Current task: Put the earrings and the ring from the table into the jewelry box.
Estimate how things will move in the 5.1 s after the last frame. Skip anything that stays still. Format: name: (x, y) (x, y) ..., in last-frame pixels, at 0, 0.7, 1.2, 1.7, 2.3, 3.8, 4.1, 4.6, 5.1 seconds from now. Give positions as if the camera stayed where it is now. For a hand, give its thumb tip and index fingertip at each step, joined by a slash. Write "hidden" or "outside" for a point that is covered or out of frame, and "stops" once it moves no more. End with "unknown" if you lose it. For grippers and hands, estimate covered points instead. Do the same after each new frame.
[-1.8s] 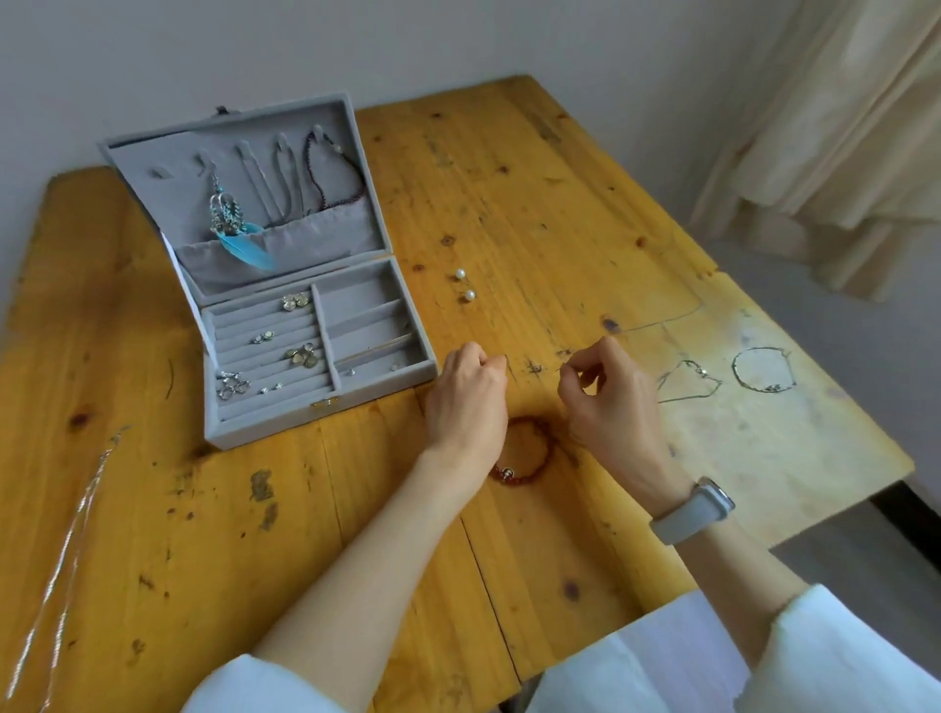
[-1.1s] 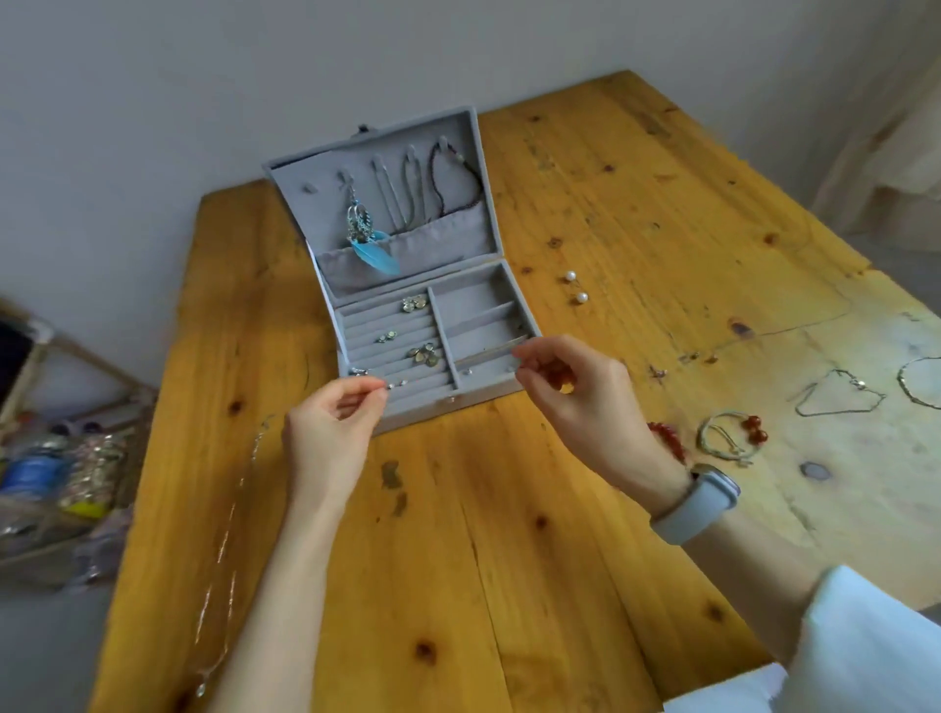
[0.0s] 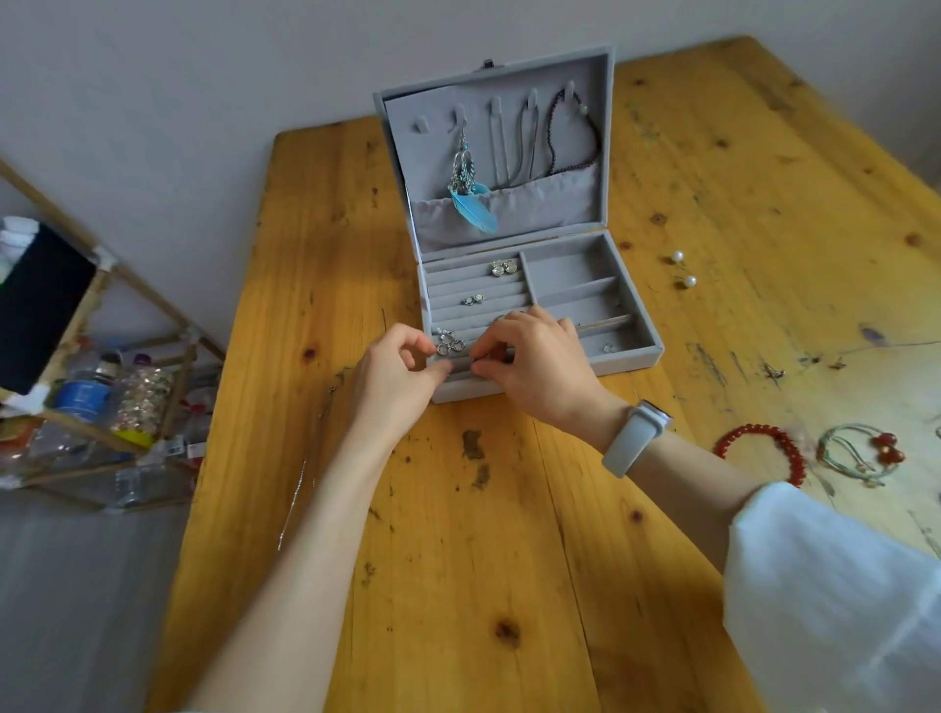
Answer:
small dark stud earring: (470, 362) (451, 375) hidden hidden (468, 370) stops
small silver stud earring: (769, 373) (769, 373) (769, 373) (769, 373) hidden (466, 343) (477, 352) (479, 354) (471, 360)
small silver stud earring: (778, 375) (778, 375) (778, 375) (778, 375) (770, 373) (626, 329) (580, 328) (576, 332) (500, 350)
left hand: (449, 355)/(438, 347) (425, 379)/(428, 360) (424, 380)/(426, 362) (533, 381)/(531, 354) (709, 406)/(713, 385) (468, 343)/(474, 338) (479, 346)/(482, 343) (481, 348)/(484, 351) (451, 361)/(468, 350)
right hand: (469, 353)/(467, 348) (443, 359)/(445, 364) (471, 370)/(451, 353) (590, 356)/(562, 342) (776, 368)/(768, 365) (627, 333)/(620, 327) (585, 330)/(576, 327) (580, 332)/(570, 328) (507, 346)/(501, 345)

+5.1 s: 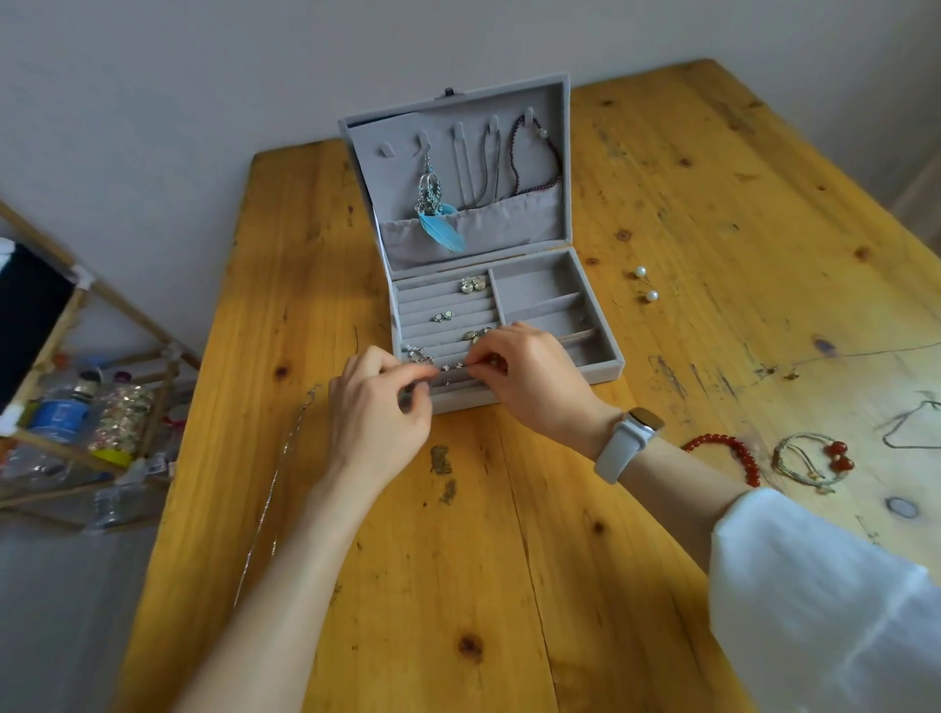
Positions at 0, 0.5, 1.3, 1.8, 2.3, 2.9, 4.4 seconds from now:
small silver stud earring: (466, 366) (447, 379) stops
tiny metal stud earring: (765, 370) (765, 370) (765, 370) (771, 369) (778, 368) (610, 378) (482, 377)
tiny metal stud earring: (791, 375) (791, 375) (791, 375) (801, 371) (811, 368) (705, 349) (560, 363)
left hand: (418, 378)/(435, 366) (425, 393)/(437, 382) (490, 390)/(490, 363) (761, 357)/(762, 330) (780, 358)/(772, 350) (602, 375)/(615, 376) (463, 377)/(481, 380)
right hand: (473, 362)/(467, 361) (446, 361)/(446, 367) (557, 381)/(522, 372) (791, 365)/(793, 348) (828, 362)/(810, 365) (714, 349)/(694, 346) (567, 359)/(553, 357)

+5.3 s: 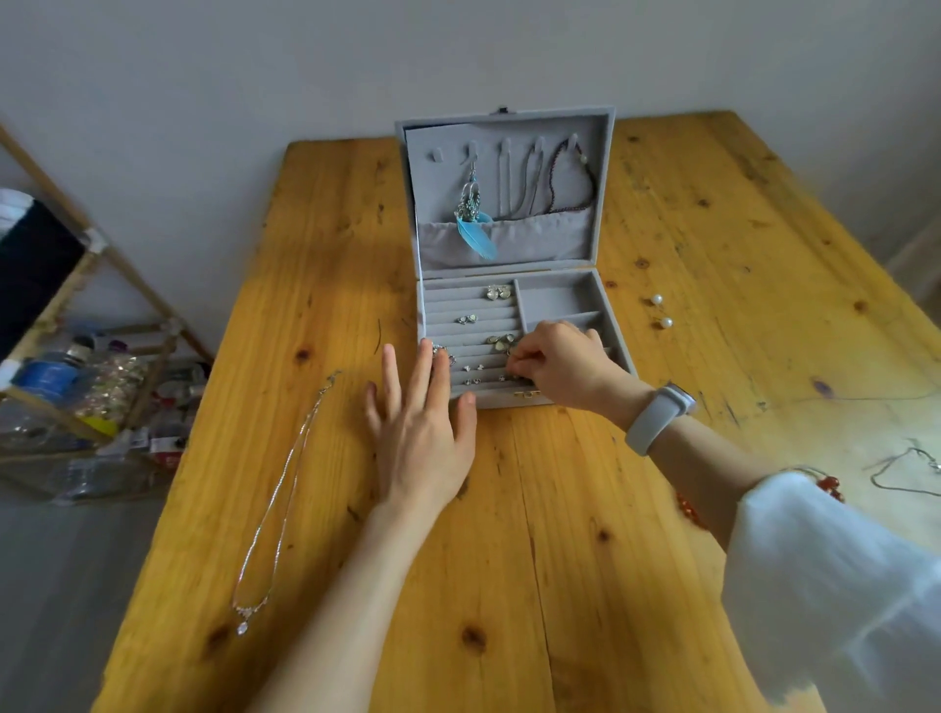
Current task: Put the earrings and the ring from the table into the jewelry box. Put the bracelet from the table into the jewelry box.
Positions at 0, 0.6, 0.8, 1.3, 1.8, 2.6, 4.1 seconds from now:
red bead bracelet: (688, 509) (688, 509) (688, 509) (688, 509) (717, 505) (558, 297) (551, 303)
pale green cord bracelet with red beads: (813, 482) (813, 482) (813, 482) (798, 486) (784, 491) (654, 344) (552, 299)
left hand: (467, 393)/(440, 354) (468, 393)/(444, 358) (468, 392)/(443, 356) (649, 455)/(638, 421) (716, 463)/(721, 469) (548, 272)/(548, 263) (548, 356)/(530, 328)
right hand: (518, 356)/(506, 370) (537, 377)/(513, 376) (540, 384)/(519, 373) (770, 464)/(743, 434) (800, 452)/(785, 447) (657, 336)/(657, 333) (567, 279)/(572, 291)

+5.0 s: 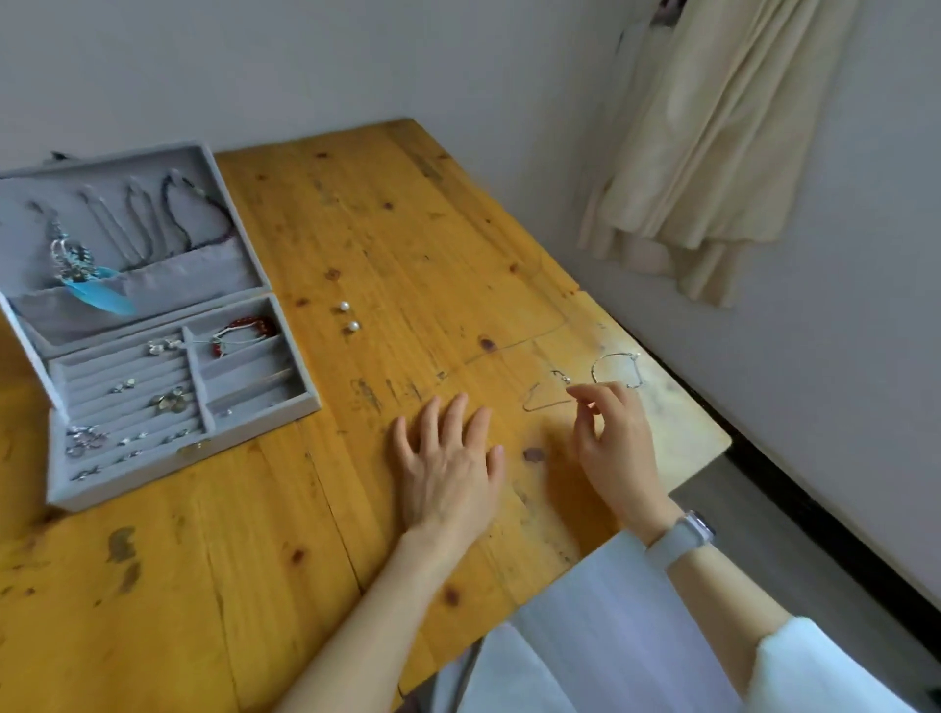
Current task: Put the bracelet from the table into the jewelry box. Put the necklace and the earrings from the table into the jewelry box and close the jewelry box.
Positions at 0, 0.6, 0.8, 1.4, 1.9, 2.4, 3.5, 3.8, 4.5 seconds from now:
round silver bangle: (616, 370) (625, 374) (540, 368) (356, 406) (261, 384) (268, 395) stops
left hand: (495, 451)/(481, 429) (506, 441)/(492, 399) (495, 425)/(489, 395) (287, 453)/(293, 434) (223, 379)/(231, 377) (232, 393)/(240, 391) outside outside outside
right hand: (580, 407)/(567, 390) (623, 364)/(616, 365) (554, 328)/(551, 342) (358, 392)/(339, 388) (297, 353)/(282, 350) (301, 365)/(291, 366) (161, 471)/(153, 467) (74, 548)/(45, 539) (17, 565)/outside

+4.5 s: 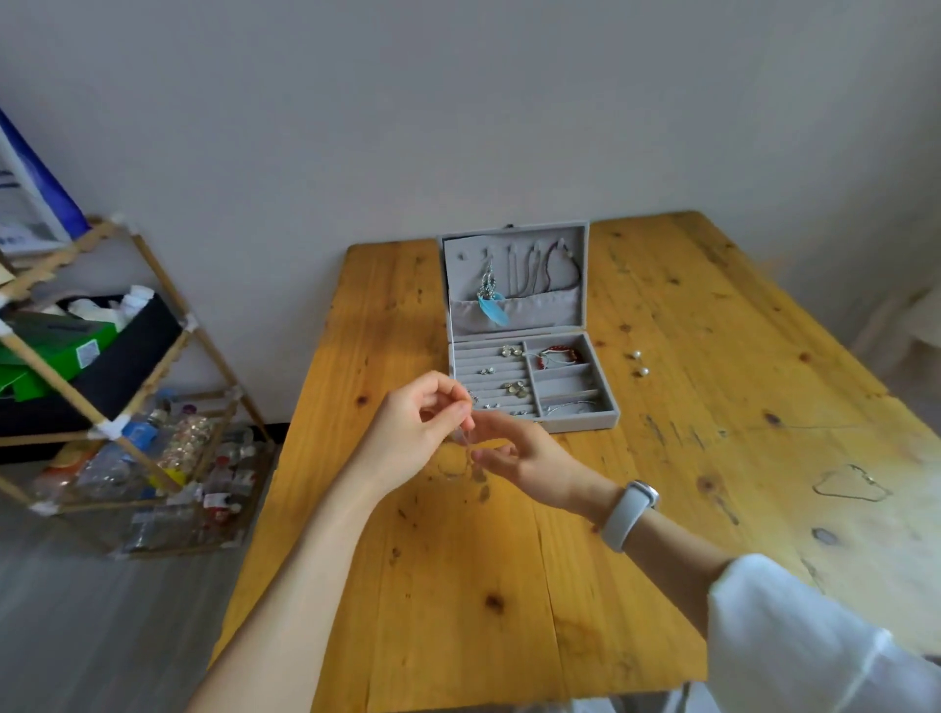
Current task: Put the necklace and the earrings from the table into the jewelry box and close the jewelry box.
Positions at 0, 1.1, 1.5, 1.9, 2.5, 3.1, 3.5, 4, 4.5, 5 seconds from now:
thin silver chain bracelet: (851, 484) hidden hidden hidden (831, 480) (754, 315) (755, 309) (756, 304) stops
silver pendant necklace: (468, 448) (721, 291) (721, 274) (731, 274) stops
left hand: (470, 404)/(474, 405) (693, 281)/(696, 285) (693, 264)/(696, 258) (705, 297)/(697, 278) (771, 430)/(763, 394) (718, 323)/(710, 300) (723, 321)/(712, 296) (713, 319)/(709, 297) (643, 337)/(643, 318) (643, 363)/(651, 357)
right hand: (467, 450)/(451, 421) (756, 285)/(742, 286) (754, 274)/(751, 250) (771, 314)/(767, 283) (858, 462)/(848, 461) (762, 304)/(752, 308) (780, 286)/(768, 285) (737, 314)/(746, 294) (706, 370)/(697, 351) (648, 407)/(644, 398)

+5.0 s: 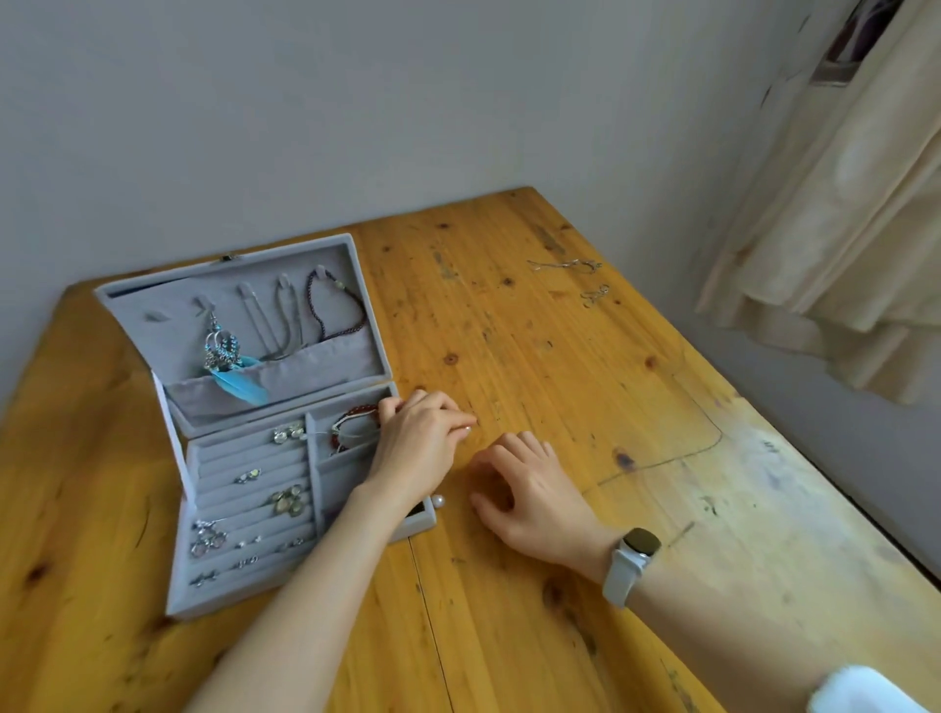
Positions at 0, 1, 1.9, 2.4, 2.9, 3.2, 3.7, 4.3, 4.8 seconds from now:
grey jewelry box: (272, 419) (272, 419) (272, 419) (272, 419) (272, 419) (272, 419) (333, 415) (313, 466) (306, 476)
pearl earring: (470, 426) (597, 324) (616, 321) (599, 328) stops
pearl earring: (438, 501) (622, 320) (621, 310) stops
left hand: (467, 417)/(479, 403) (594, 320)/(593, 317) (607, 313)/(599, 302) (596, 316)/(595, 302) (546, 356)/(546, 325) (386, 381)/(391, 350) (141, 311)/(113, 258) (115, 478)/(116, 436) (183, 614)/(190, 562)
right hand: (472, 492)/(472, 469) (623, 316)/(621, 314) (634, 307)/(623, 298) (640, 322)/(631, 303) (607, 375)/(596, 347) (470, 381)/(452, 361) (277, 273)/(254, 229) (290, 400)/(270, 385) (370, 549)/(320, 526)

